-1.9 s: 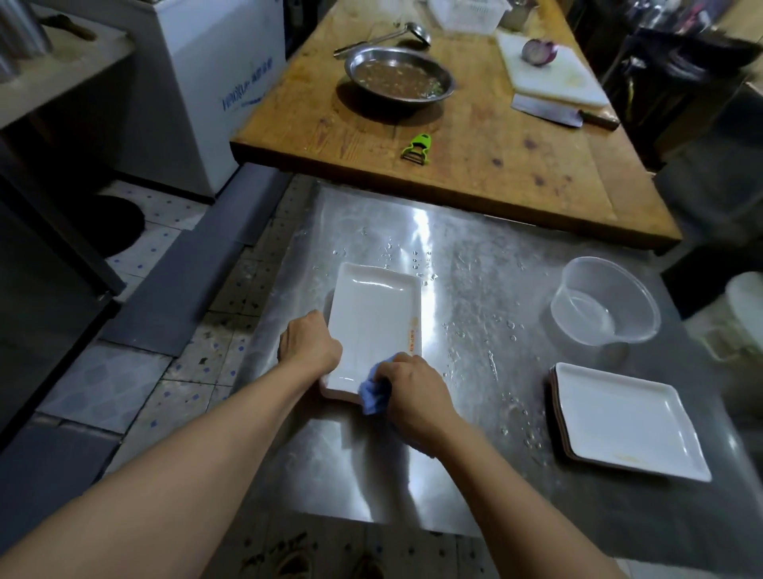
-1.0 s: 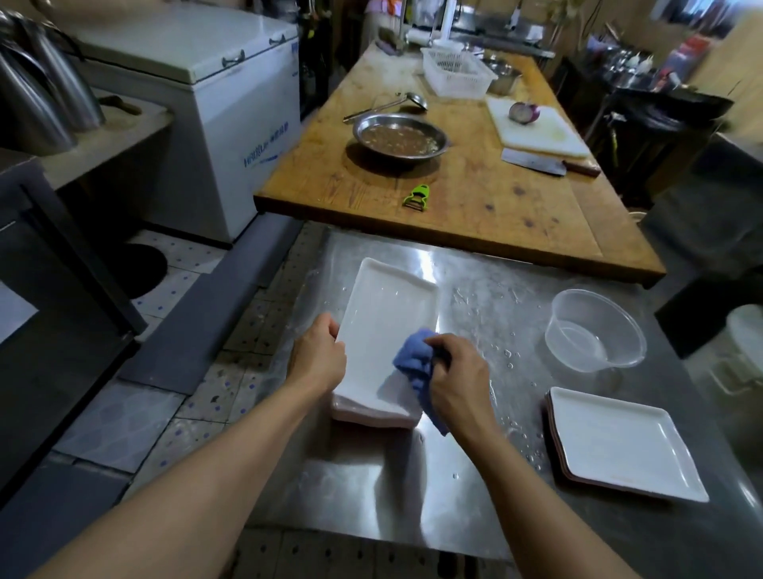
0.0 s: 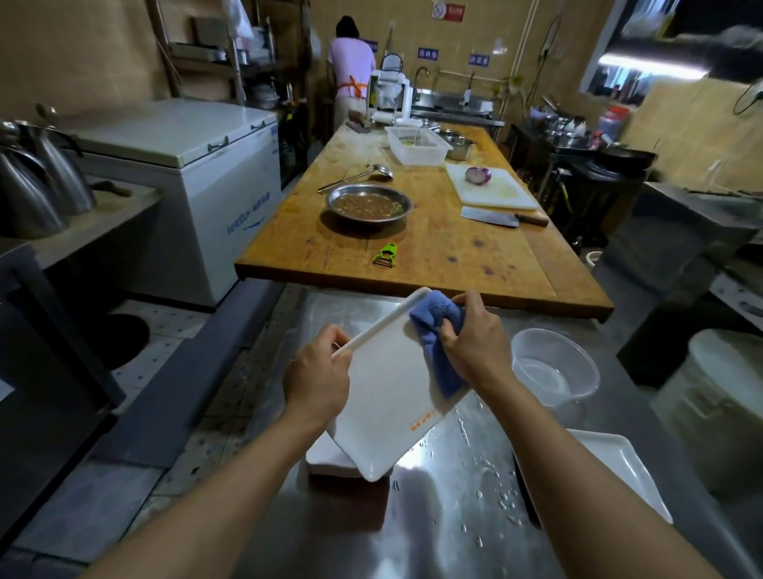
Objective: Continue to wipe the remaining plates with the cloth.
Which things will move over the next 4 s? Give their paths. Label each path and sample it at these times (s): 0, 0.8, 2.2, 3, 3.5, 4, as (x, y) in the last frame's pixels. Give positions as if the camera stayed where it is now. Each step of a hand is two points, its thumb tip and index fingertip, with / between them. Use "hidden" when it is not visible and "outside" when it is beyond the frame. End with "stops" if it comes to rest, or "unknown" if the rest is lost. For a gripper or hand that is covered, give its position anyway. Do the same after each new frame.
blue cloth: (438, 334) (438, 367) (436, 385) (470, 359) (430, 327) (412, 356)
white rectangular plate with red underside: (395, 382) (406, 327) (403, 343) (432, 372) (449, 396) (423, 382)
left hand: (343, 345)/(345, 351) (353, 349)/(352, 344) (393, 337)/(397, 334) (429, 368)/(433, 337) (437, 382)/(443, 340) (414, 372)/(431, 340)
right hand: (445, 318)/(453, 305) (448, 361)/(465, 361) (451, 398)/(450, 382) (485, 361)/(472, 329) (450, 337)/(425, 294) (438, 380)/(406, 347)

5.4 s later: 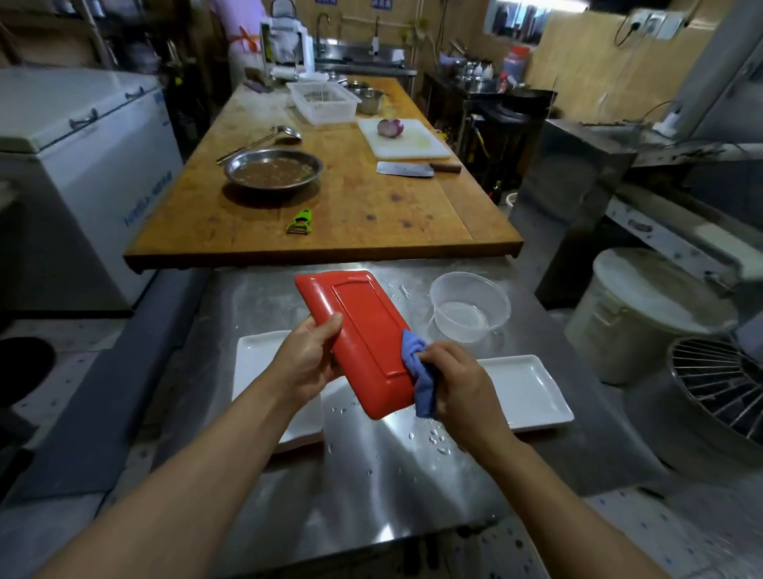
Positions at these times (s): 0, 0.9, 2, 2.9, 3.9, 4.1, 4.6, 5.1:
blue cloth: (417, 370) (598, 410) (557, 385) (297, 405) (251, 389) (251, 364) (254, 346) (293, 370)
white rectangular plate with red underside: (361, 341) (499, 383) (497, 389) stops
left hand: (344, 314)/(358, 306) (518, 395)/(521, 389) (507, 397)/(495, 368) (234, 427)/(218, 405) (235, 429)/(228, 415) (242, 408)/(230, 405) (241, 411)/(231, 402) (236, 413)/(231, 403)
right hand: (423, 381)/(420, 364) (623, 396)/(623, 386) (578, 367)/(578, 359) (312, 381)/(300, 379) (253, 408)/(244, 390) (254, 376)/(252, 369) (252, 359)/(258, 343) (294, 377)/(295, 372)

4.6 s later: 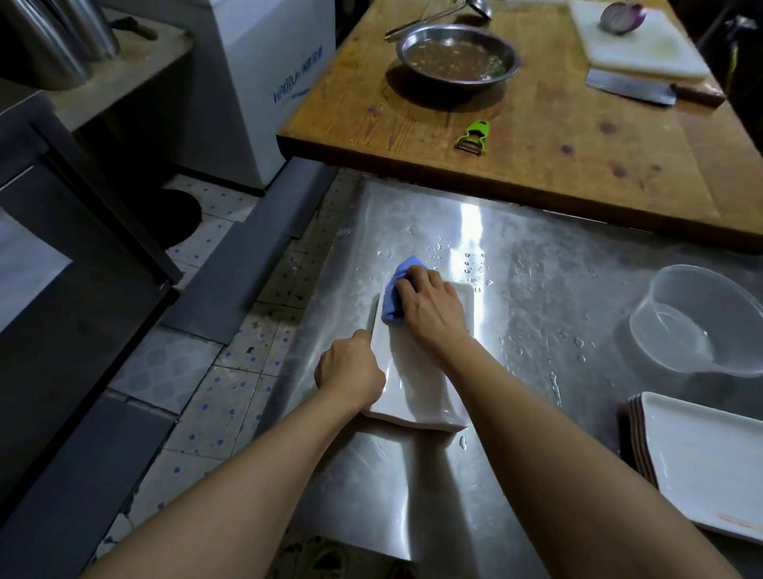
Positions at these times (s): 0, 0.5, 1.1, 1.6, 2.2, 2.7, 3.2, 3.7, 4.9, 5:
blue cloth: (399, 288) (441, 335) (407, 399) (474, 401) (592, 224) (657, 277) (654, 291) (709, 338) (595, 253) (621, 262)
white rectangular plate with red underside: (420, 353) (420, 353) (420, 353) (426, 339) (492, 313) (510, 311) (562, 264) (608, 261) (663, 396) (671, 408)
left hand: (372, 360)/(362, 344) (366, 360)/(361, 344) (362, 363)/(358, 351) (365, 336)/(367, 323) (406, 268)/(419, 269) (431, 265)/(436, 276) (456, 284)/(464, 276) (538, 279)/(472, 263) (587, 348)/(614, 302) (589, 357)/(617, 312)
right hand: (396, 303)/(403, 285) (443, 346)/(441, 337) (418, 411)/(401, 397) (493, 394)/(476, 382) (623, 204)/(613, 167) (643, 229)/(633, 230) (645, 282)/(646, 286) (706, 348)/(722, 344) (631, 262)/(615, 194) (657, 263)/(643, 203)

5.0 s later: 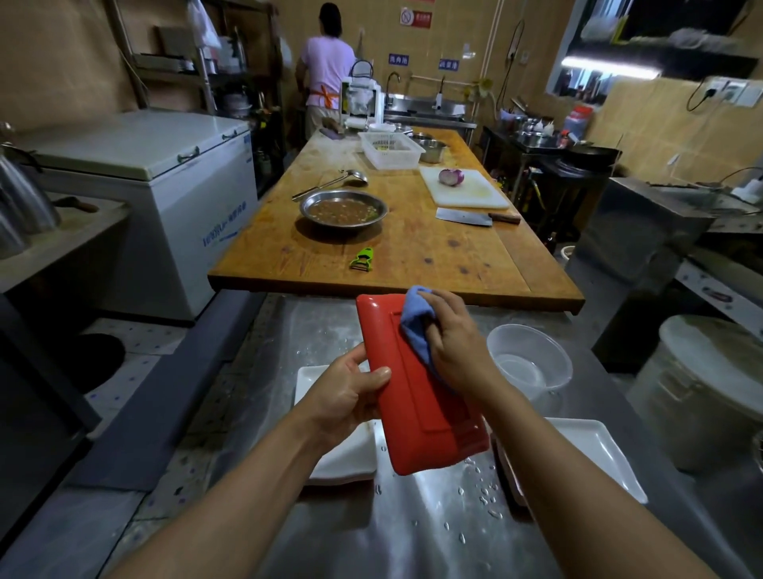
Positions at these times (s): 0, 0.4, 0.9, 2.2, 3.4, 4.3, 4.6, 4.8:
blue cloth: (417, 322) (437, 372) (445, 409) (696, 504) (491, 429) (343, 443) (311, 440) (310, 411)
white rectangular plate with red underside: (421, 382) (388, 356) (410, 353) (560, 452) (575, 456) stops
left hand: (398, 373)/(408, 346) (376, 353)/(381, 328) (403, 358)/(399, 335) (587, 477)/(587, 473) (427, 435)/(409, 397) (291, 455)/(291, 437) stops
right hand: (431, 319)/(419, 291) (455, 369)/(436, 347) (461, 430)/(449, 386) (717, 495)/(716, 469) (507, 423)/(498, 392) (349, 455)/(341, 441) (310, 452)/(300, 442) (309, 426)/(306, 413)

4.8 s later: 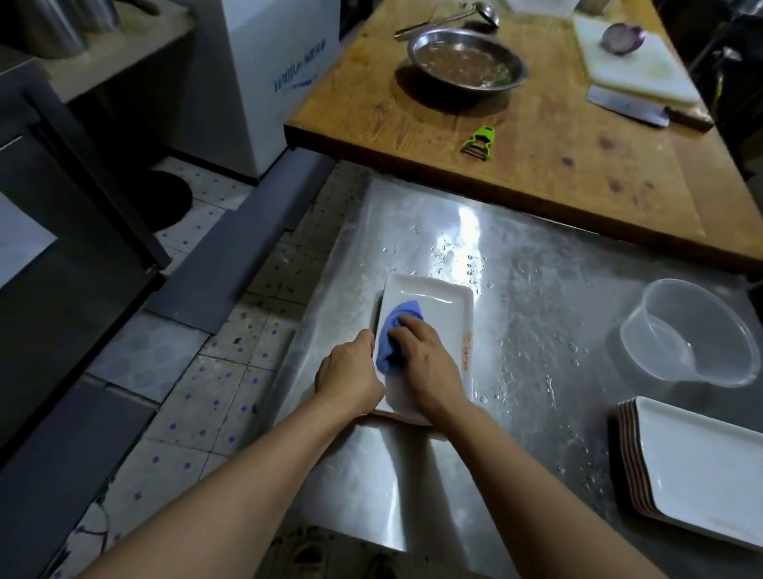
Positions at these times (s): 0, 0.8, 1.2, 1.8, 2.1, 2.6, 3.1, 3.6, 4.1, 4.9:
blue cloth: (396, 331) (439, 348) (421, 411) (501, 374) (572, 272) (615, 257) (666, 279) (674, 293) (604, 355) (730, 355)
white rectangular plate with red underside: (424, 346) (424, 346) (425, 349) (433, 333) (470, 314) (528, 336) (533, 310) (567, 304) (578, 240) (574, 318)
left hand: (371, 372)/(367, 354) (373, 370)/(367, 344) (370, 369)/(362, 347) (369, 338)/(378, 314) (393, 305)/(409, 297) (453, 274)/(453, 288) (465, 270)/(471, 280) (482, 288)/(494, 294) (482, 276)/(484, 266) (484, 225)/(490, 247)
right hand: (394, 349)/(390, 331) (435, 355)/(438, 349) (440, 407)/(434, 398) (524, 372)/(505, 350) (601, 270)/(587, 241) (617, 218)/(615, 208) (672, 248)/(679, 250) (697, 271)/(699, 273) (615, 338)/(620, 338) (722, 347)/(718, 346)

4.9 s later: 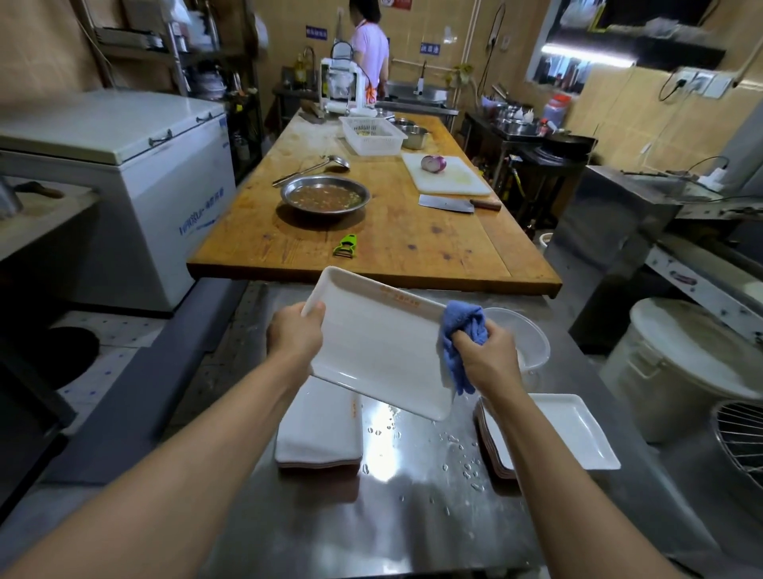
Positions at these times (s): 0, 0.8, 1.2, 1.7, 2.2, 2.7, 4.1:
blue cloth: (460, 338) (457, 341) (422, 380) (378, 354) (438, 360) (529, 418) (636, 466)
white rectangular plate with red underside: (381, 341) (391, 322) (375, 361) (385, 353) (416, 373) (495, 361) (573, 421)
left hand: (314, 301)/(325, 313) (328, 312)/(321, 353) (352, 346)/(366, 352) (369, 356)/(379, 328) (391, 376)/(399, 348) (459, 368)/(464, 344) (554, 462)/(565, 449)
right hand: (455, 335)/(454, 334) (452, 336)/(463, 327) (422, 382)/(423, 369) (378, 371)/(373, 331) (439, 357)/(443, 325) (532, 408)/(524, 390) (641, 448)/(657, 446)

